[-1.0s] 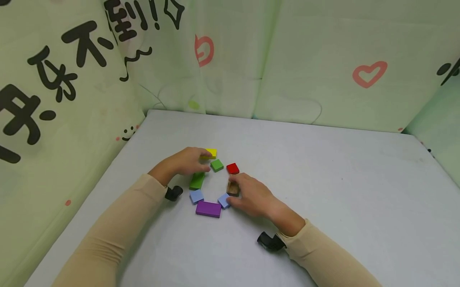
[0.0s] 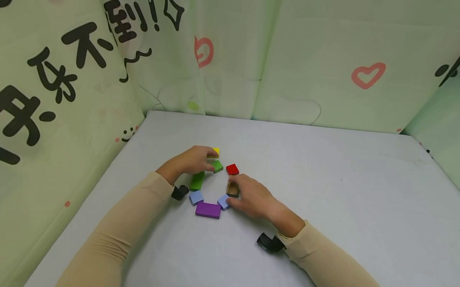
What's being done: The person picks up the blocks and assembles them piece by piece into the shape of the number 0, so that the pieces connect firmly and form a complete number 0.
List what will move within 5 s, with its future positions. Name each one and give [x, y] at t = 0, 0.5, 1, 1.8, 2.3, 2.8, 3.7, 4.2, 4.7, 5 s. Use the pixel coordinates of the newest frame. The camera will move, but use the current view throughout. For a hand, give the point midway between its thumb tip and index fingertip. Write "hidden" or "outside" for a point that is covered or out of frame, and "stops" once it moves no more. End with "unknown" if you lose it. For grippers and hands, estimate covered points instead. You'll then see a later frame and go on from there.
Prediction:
small green square block: [216, 166] [216, 166] [217, 166] [213, 165] [211, 165] [208, 165] stops
left hand: [223, 163] [226, 164] [225, 163] [221, 163] [219, 163] [217, 163] stops

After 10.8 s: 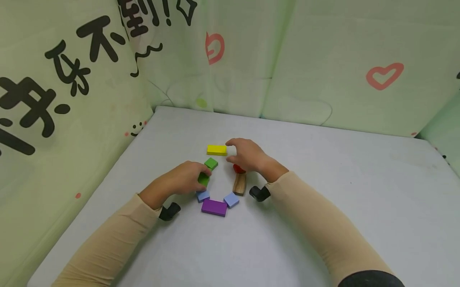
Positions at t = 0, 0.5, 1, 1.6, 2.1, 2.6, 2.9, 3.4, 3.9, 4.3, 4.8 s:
yellow rectangular block: [217, 150] [217, 150] [216, 150] [216, 150] [219, 149] [223, 153] [225, 154] [226, 155] stops
right hand: [233, 152] [229, 148] [224, 148] [223, 148] [228, 146] [231, 149] [234, 150] [234, 153] stops

